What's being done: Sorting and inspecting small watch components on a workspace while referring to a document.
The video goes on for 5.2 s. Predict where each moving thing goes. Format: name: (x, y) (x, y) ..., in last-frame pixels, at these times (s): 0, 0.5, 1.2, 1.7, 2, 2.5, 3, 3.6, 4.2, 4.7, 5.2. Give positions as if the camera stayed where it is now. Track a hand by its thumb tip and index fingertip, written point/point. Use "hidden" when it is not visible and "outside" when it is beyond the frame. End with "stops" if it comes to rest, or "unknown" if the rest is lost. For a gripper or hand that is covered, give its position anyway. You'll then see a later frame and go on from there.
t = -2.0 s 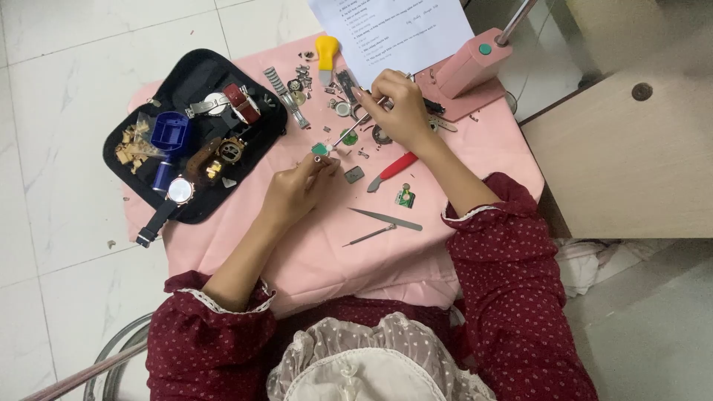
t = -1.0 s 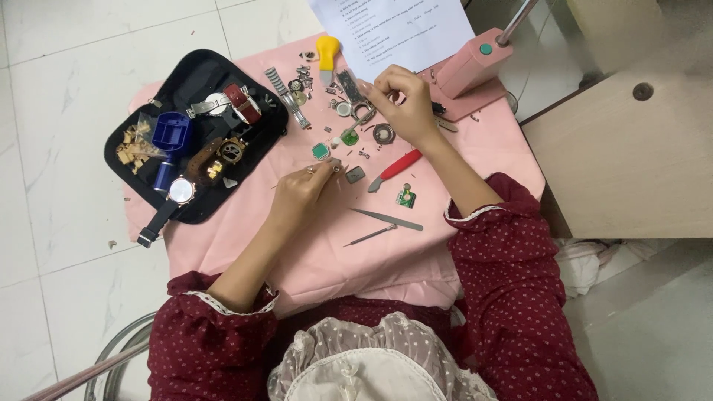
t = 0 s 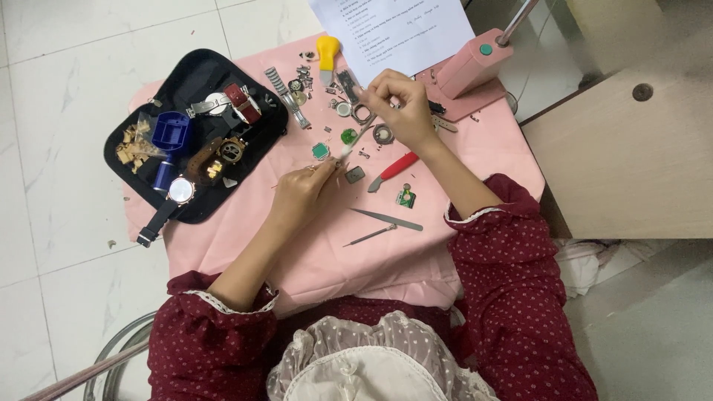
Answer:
thin metal pin punch: (371, 235) (371, 235) (371, 235) (371, 235) (371, 235) (371, 235) (381, 239) (310, 152) (328, 149) (329, 149) (334, 156)
slim metal spring bar tool: (336, 163) (337, 161) (333, 164) (309, 170) (343, 222) stops
left hand: (335, 173)/(337, 162) (339, 173)/(338, 158) (336, 171)/(336, 165) (333, 182)/(311, 201) (348, 229)/(339, 225) (388, 252)/(385, 226) (375, 240)/(380, 234) (314, 160)/(313, 151) (326, 159)/(326, 149) (326, 161)/(325, 149) (330, 166)/(335, 157)
right hand: (359, 90)/(380, 113) (361, 90)/(382, 111) (367, 84)/(384, 105) (368, 83)/(386, 104) (368, 82)/(385, 104) (371, 85)/(391, 104) (371, 87)/(387, 105) (369, 80)/(391, 105) stops

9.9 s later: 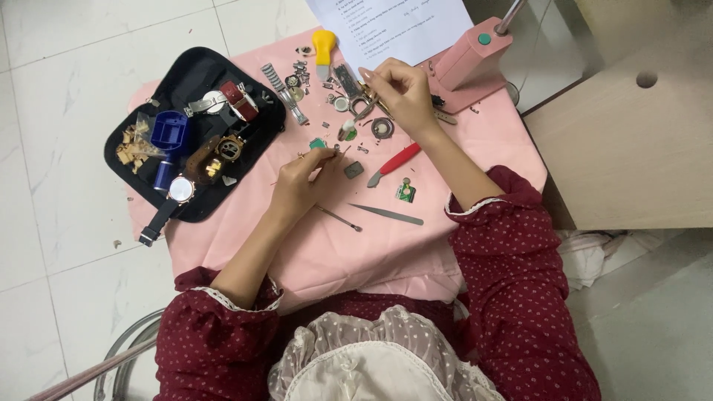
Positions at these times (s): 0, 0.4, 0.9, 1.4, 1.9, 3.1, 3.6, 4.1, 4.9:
thin metal pin punch: (336, 150) (337, 152) (337, 151) (333, 147) (335, 145) (337, 144) (337, 146) (338, 145) (312, 137)
left hand: (333, 163)/(334, 156) (332, 162)/(334, 157) (332, 162)/(333, 157) (333, 159)/(331, 154) (333, 158)/(332, 154) (333, 158)/(334, 152) (334, 157)/(334, 153) (334, 159)/(335, 153) (319, 143)/(316, 146)
right hand: (366, 75)/(384, 97) (358, 81)/(380, 103) (360, 77)/(380, 102) (362, 78)/(381, 101) (364, 71)/(382, 97) (365, 73)/(387, 97) (372, 64)/(391, 94) stops

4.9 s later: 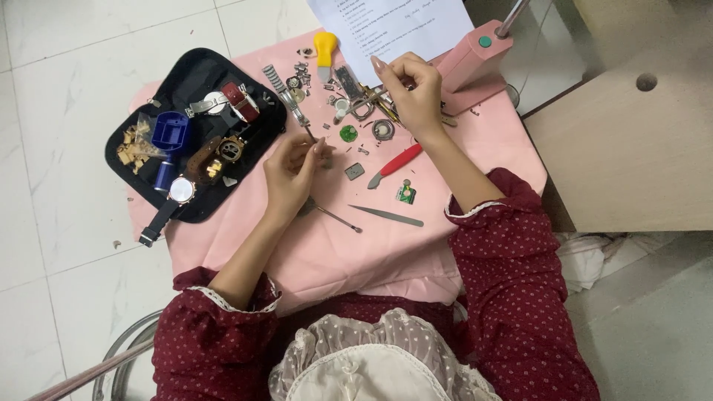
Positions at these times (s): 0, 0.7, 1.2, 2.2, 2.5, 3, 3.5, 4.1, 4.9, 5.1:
small watchmaker's hammer: (369, 97) (366, 109) (366, 107) (366, 109) (366, 117) (368, 172) (379, 147) (372, 157) (367, 162) (367, 162)
thin metal pin punch: (313, 138) (310, 139) (323, 146) (332, 152) (327, 137) (339, 158) (352, 135) (348, 143) (342, 140) (343, 139)
left hand: (320, 144)/(317, 147) (314, 153)/(314, 144) (325, 157)/(321, 157) (328, 159)/(324, 157) (319, 152)/(317, 150) (335, 165)/(337, 157) (335, 169)/(329, 159) (324, 158)/(325, 150) (330, 166)/(329, 150) (332, 169)/(331, 153)
right hand: (375, 65)/(396, 91) (370, 68)/(391, 94) (368, 68)/(391, 94) (367, 72)/(390, 96) (361, 84)/(379, 100) (333, 146)/(364, 147) (347, 112)/(373, 124) (340, 126)/(360, 128) stops

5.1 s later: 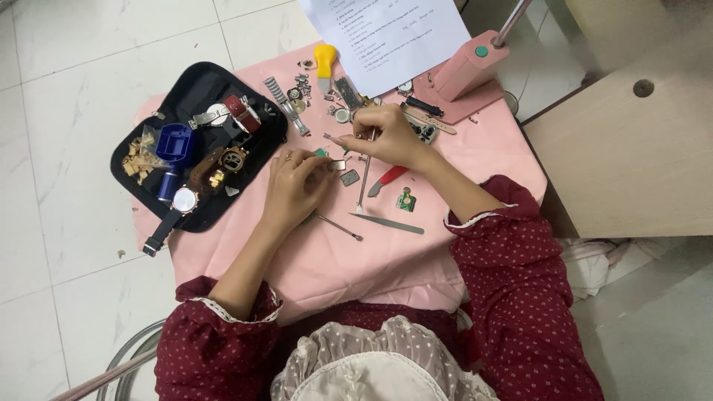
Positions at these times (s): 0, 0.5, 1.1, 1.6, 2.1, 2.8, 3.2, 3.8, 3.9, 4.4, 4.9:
small watchmaker's hammer: (367, 170) (365, 175) (356, 177) (357, 144) (360, 114) stops
left hand: (332, 177)/(331, 162) (332, 178)/(329, 164) (340, 161)/(335, 157) stops
right hand: (337, 139)/(359, 141) (337, 148)/(359, 149) (327, 149)/(348, 146) (335, 117)/(356, 126) (362, 81)/(383, 103) (362, 83)/(387, 106) (365, 80)/(393, 103) (363, 82)/(380, 104) (362, 83)/(375, 104) (360, 84)/(372, 107) (366, 86)/(381, 103)

